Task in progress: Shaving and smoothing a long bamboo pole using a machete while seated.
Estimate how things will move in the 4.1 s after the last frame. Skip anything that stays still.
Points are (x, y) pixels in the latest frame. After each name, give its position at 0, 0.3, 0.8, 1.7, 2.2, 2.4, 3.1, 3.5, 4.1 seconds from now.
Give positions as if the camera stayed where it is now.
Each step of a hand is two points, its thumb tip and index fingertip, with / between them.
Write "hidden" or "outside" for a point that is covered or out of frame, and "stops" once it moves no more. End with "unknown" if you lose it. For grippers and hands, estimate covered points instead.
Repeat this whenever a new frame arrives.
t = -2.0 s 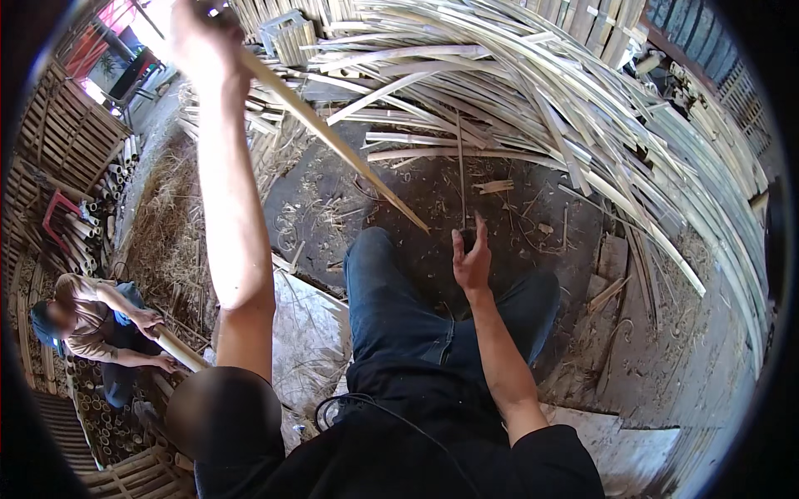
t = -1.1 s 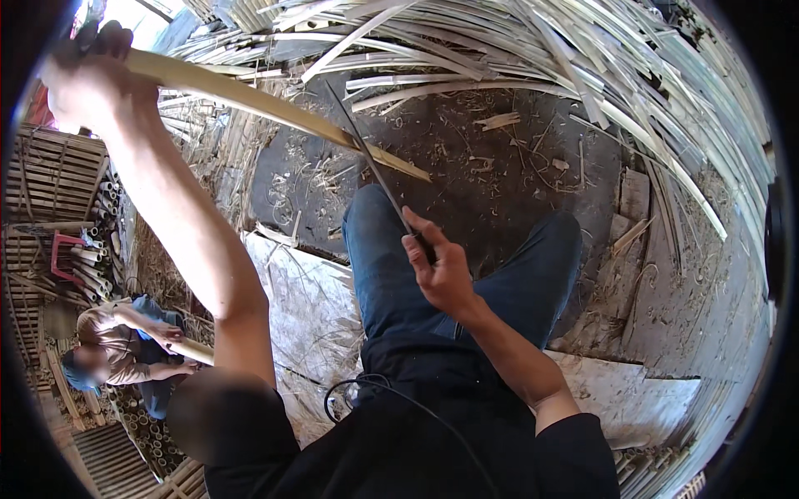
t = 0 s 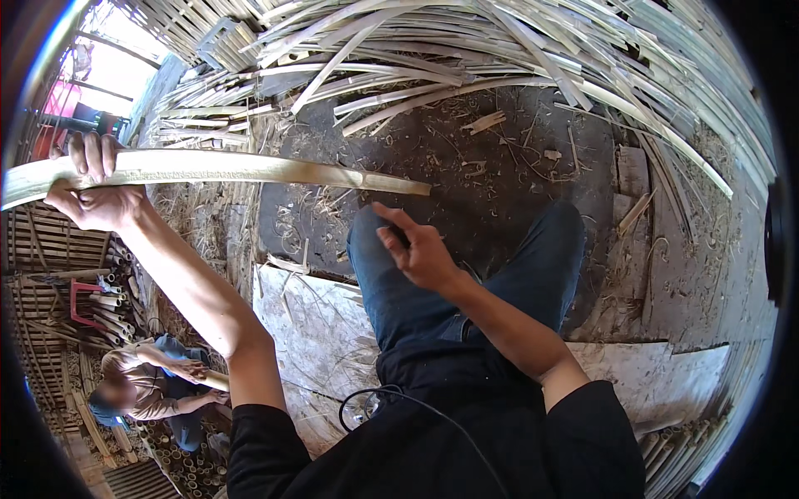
machete: (365, 200) (415, 193) (408, 194) (392, 179) (442, 186) (438, 172) (466, 184) stops
long yellowish bamboo strip: (200, 166) (197, 166) (204, 148) (201, 114) (219, 124) (214, 137) (226, 128) (252, 151) (205, 119)
left hand: (45, 201)/(72, 158) (57, 174)/(80, 148) (74, 123)/(83, 145) (112, 83)/(103, 110) (126, 94)/(109, 128) (127, 113)/(111, 124) (322, 166)/(294, 129) (248, 165)/(243, 162) (221, 105)/(248, 95)
right hand: (384, 236)/(380, 209) (429, 225)/(431, 211) (412, 218)/(417, 202) (399, 213)/(402, 193) (449, 214)/(452, 202) (448, 203)/(453, 191) (469, 204)/(475, 194) stops

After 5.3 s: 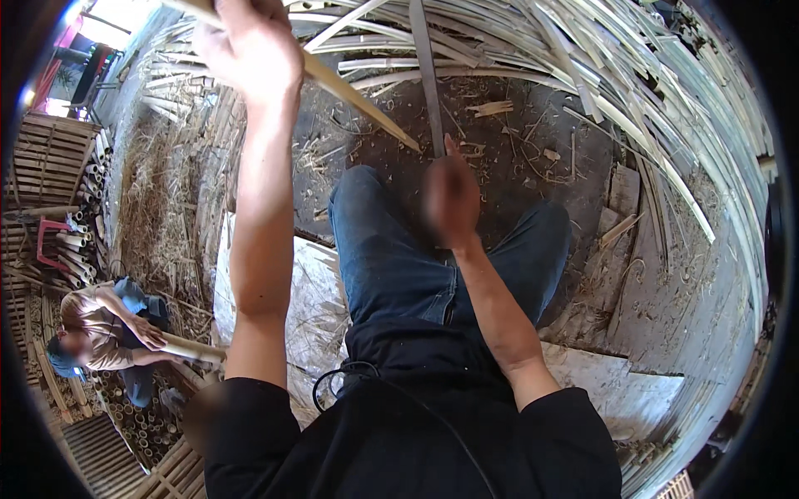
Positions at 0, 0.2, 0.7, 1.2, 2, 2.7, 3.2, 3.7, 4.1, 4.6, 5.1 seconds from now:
machete: (432, 100) (419, 139) (416, 144) (421, 151) (419, 138) (437, 164) (521, 155) (505, 158) (506, 164) (506, 163) (496, 166)
long yellowish bamboo strip: (306, 62) (318, 63) (283, 64) (308, 64) (314, 69) (250, 88) (261, 189) outside hidden hidden hidden
brownish bent bamboo strip: (443, 72) (443, 72) (443, 72) (443, 72) (443, 72) (443, 72) (443, 72) (443, 72) (443, 72) (430, 71) (279, 74)
left hand: outside/(244, 4) outside/(253, 6) (198, 14)/(227, 28) outside/(242, 14) outside (188, 43)/(204, 56) (219, 201)/(231, 190) unknown
right hand: (436, 168)/(440, 143) (431, 184)/(438, 167) (424, 188)/(435, 162) (442, 190)/(449, 168) (440, 182)/(442, 167) (444, 192)/(445, 186) (505, 181)/(509, 174) (500, 179)/(503, 176) (492, 193)/(495, 193) (492, 192)/(495, 192) (481, 189)/(485, 184)

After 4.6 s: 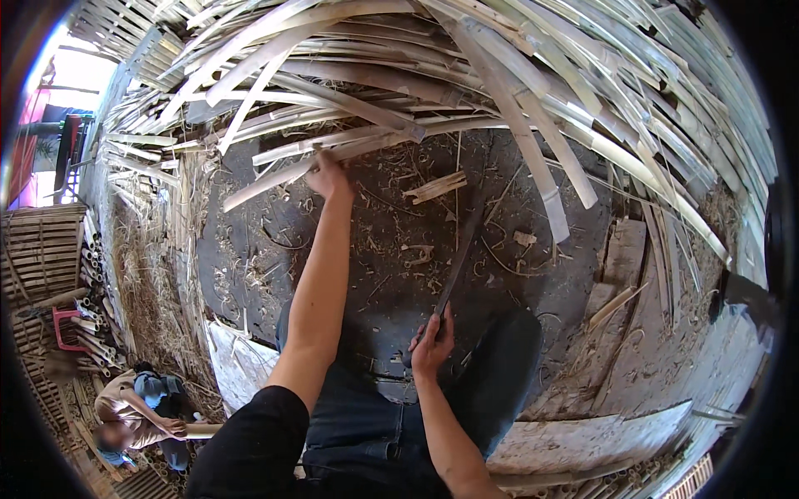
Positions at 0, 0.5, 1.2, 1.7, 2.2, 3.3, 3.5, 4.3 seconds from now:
machete: (457, 264) (445, 268) (386, 309) (365, 316) (387, 348) hidden outside outside
brownish bent bamboo strip: (343, 152) (147, 331) (152, 453) (130, 437) (132, 473) (126, 473) (121, 445) (118, 425)
left hand: (324, 148)/(323, 155) (106, 344)/(116, 335) (136, 425)/(142, 407) (103, 402)/(118, 383) (103, 445)/(84, 394) unknown
right hand: (436, 316)/(445, 303) (426, 303)/(435, 288) (394, 352)/(404, 324) (379, 342)/(383, 321) (410, 388)/(419, 361) unknown

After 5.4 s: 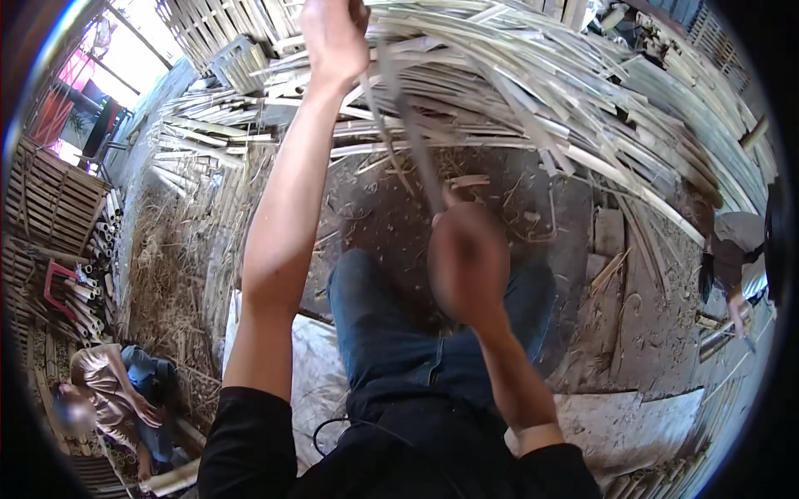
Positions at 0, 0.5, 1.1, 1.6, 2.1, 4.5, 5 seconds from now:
machete: (418, 150) (425, 139) (491, 103) (397, 125) (519, 123) (434, 249) (395, 189)
brownish bent bamboo strip: (366, 85) (355, 96) (341, 110) (290, 144) (328, 108) hidden (344, 109)
left hand: outside/(349, 4) (308, 1)/(330, 20) (278, 32)/(309, 42) (218, 47)/(260, 67) (268, 14)/(297, 32) unknown
right hand: (433, 234)/(436, 206) (441, 213)/(438, 187) (467, 222)/(473, 176) (422, 220)/(422, 203) (498, 213)/(480, 215) (455, 273)/(457, 279) (422, 227)/(428, 235)

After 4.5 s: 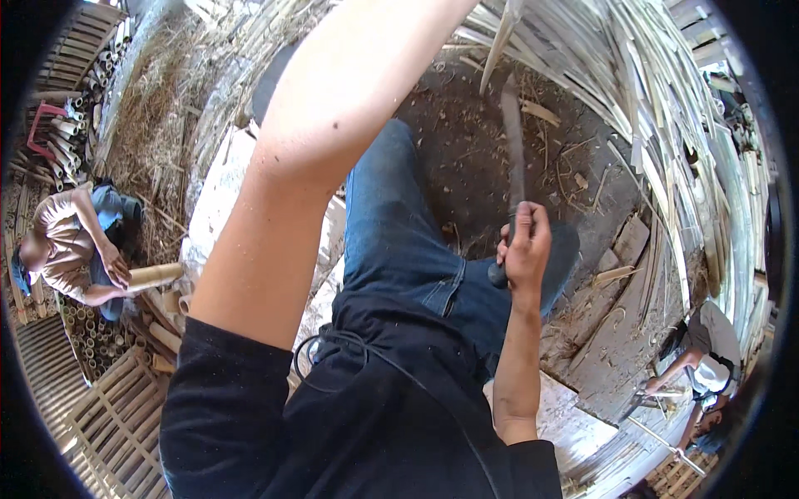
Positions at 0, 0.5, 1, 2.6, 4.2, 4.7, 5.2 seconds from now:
machete: (516, 168) (540, 87) (537, 70) (616, 99) (466, 163) (538, 170) (588, 209)
brownish bent bamboo strip: hidden outside outside outside outside outside (433, 77)
right hand: (528, 208)/(522, 212) (553, 148)/(547, 157) (546, 152)/(547, 163) (602, 181)/(600, 178) (492, 203)/(496, 211) (540, 244)/(554, 234) (571, 280)/(577, 285)

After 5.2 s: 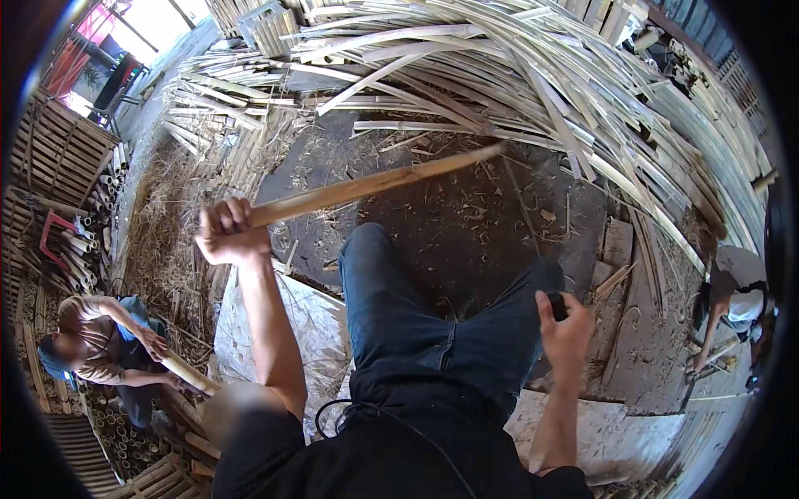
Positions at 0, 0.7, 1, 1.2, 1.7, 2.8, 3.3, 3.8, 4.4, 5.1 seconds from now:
machete: (531, 235) (332, 224) (433, 198) (322, 242) (422, 206) (560, 251) (542, 275) (536, 275) (551, 296) (545, 285)
brownish bent bamboo strip: (362, 187) (384, 215) (382, 228) (385, 221) (379, 224) outside hidden hidden hidden hidden
wide tan bamboo strip: (437, 107) (437, 107) (437, 107) (437, 107) (437, 107) (437, 107) (437, 107) (429, 107) (471, 153) (196, 206)
left hand: (199, 220)/(217, 235) (232, 289)/(257, 292) (250, 301)/(265, 306) (250, 301)/(262, 304) (237, 303)/(248, 305) outside/(248, 14) (453, 130)/(445, 132) (455, 110)/(449, 115) (532, 219)/(507, 201) (151, 217)/(160, 197)
right hand: (538, 300)/(550, 301) (378, 275)/(394, 248) (451, 217)/(461, 237) (372, 268)/(390, 272) (444, 226)/(456, 242) (565, 292)/(545, 309) (544, 301)/(532, 317) (540, 309)/(540, 324) (544, 303)/(541, 318) (538, 296)/(540, 308)

